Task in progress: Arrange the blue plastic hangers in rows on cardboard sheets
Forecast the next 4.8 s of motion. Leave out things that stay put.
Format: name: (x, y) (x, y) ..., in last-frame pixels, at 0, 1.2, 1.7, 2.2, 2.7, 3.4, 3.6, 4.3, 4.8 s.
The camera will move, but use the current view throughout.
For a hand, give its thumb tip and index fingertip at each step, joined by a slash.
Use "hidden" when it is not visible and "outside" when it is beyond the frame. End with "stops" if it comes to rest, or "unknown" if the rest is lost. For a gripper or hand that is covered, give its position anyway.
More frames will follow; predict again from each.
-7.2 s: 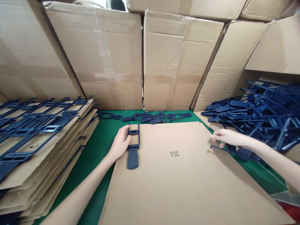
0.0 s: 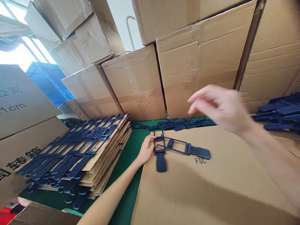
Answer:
blue plastic hanger: (160, 151) (158, 147) (156, 149) (155, 150) (155, 150) (155, 148) (155, 149) (153, 148) (153, 146)
blue plastic hanger: (187, 148) (185, 172) (186, 176) (168, 209) (158, 202) (148, 195) (149, 194) (151, 192) (149, 187)
left hand: (153, 144)/(157, 139) (153, 143)/(155, 138) (152, 145)/(152, 135) (152, 145)/(151, 134) (152, 146)/(154, 136) (153, 145)/(157, 139) (153, 145)/(158, 139) (153, 142)/(155, 133) (176, 184)/(181, 179)

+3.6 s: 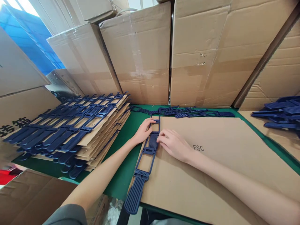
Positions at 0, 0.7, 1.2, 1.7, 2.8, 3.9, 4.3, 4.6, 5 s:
blue plastic hanger: hidden hidden (194, 113) (197, 111) (186, 143) (178, 134) (173, 133) (171, 133) (170, 133)
left hand: (151, 128)/(156, 124) (151, 125)/(154, 117) (173, 165)/(177, 162) (170, 159)/(175, 160) (160, 136)/(164, 137) (159, 136)/(161, 133) stops
right hand: (161, 142)/(158, 143) (155, 162)/(152, 159) (193, 116)/(191, 113) (199, 111)/(195, 111) (196, 129)/(190, 135) (175, 129)/(171, 126) (170, 133)/(167, 128) (168, 136)/(165, 127) (166, 135)/(166, 126)

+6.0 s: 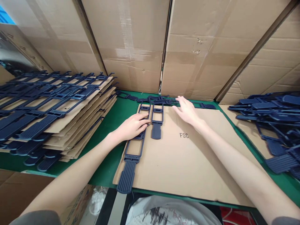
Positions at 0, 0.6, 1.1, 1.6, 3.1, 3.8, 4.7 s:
blue plastic hanger: hidden (181, 103) (181, 103) (181, 103) (191, 102) (168, 137) (165, 153)
left hand: (147, 125)/(150, 123) (147, 125)/(150, 123) (147, 125)/(150, 123) (147, 125)/(151, 123) (147, 125)/(150, 123) (150, 124)/(156, 118) (154, 131)/(158, 128)
right hand: (173, 108)/(175, 100) (179, 110)/(179, 110) (179, 110)/(179, 110) (180, 109)/(180, 106) (206, 100)/(199, 99) (172, 106)/(167, 115) (166, 132)/(162, 132)

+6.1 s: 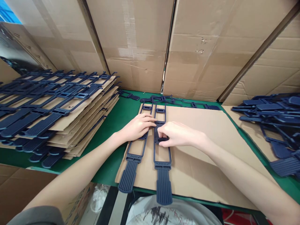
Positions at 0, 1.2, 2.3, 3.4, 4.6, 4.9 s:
blue plastic hanger: (163, 162) (155, 162) (154, 161) stops
blue plastic hanger: hidden hidden (170, 100) (170, 100) (193, 93) (211, 89)
left hand: (149, 126)/(158, 127) (151, 126)/(158, 124) (150, 127)/(153, 119) (157, 135)/(160, 126) stops
right hand: (162, 143)/(167, 141) (156, 140)/(159, 134) (156, 146)/(155, 123) (179, 109)/(179, 109) (207, 87)/(206, 83) (224, 73)/(221, 67)

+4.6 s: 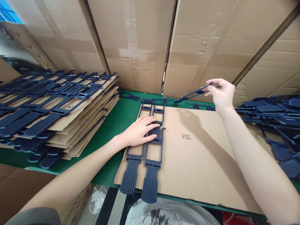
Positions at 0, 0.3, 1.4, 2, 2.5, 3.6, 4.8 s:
blue plastic hanger: (193, 94) (212, 90) (188, 143) (186, 146) (191, 150) (190, 135) (175, 122)
left hand: (156, 136)/(160, 126) (156, 136)/(160, 126) (158, 127)/(161, 115) (159, 129)/(158, 126) (158, 134)/(160, 134) (156, 135)/(160, 133) (155, 134)/(160, 133)
right hand: (208, 88)/(207, 84) (225, 74)/(222, 68) (164, 121)/(159, 118) (162, 125)/(159, 122) (165, 132)/(160, 131) (185, 121)/(182, 119) (176, 114)/(172, 112)

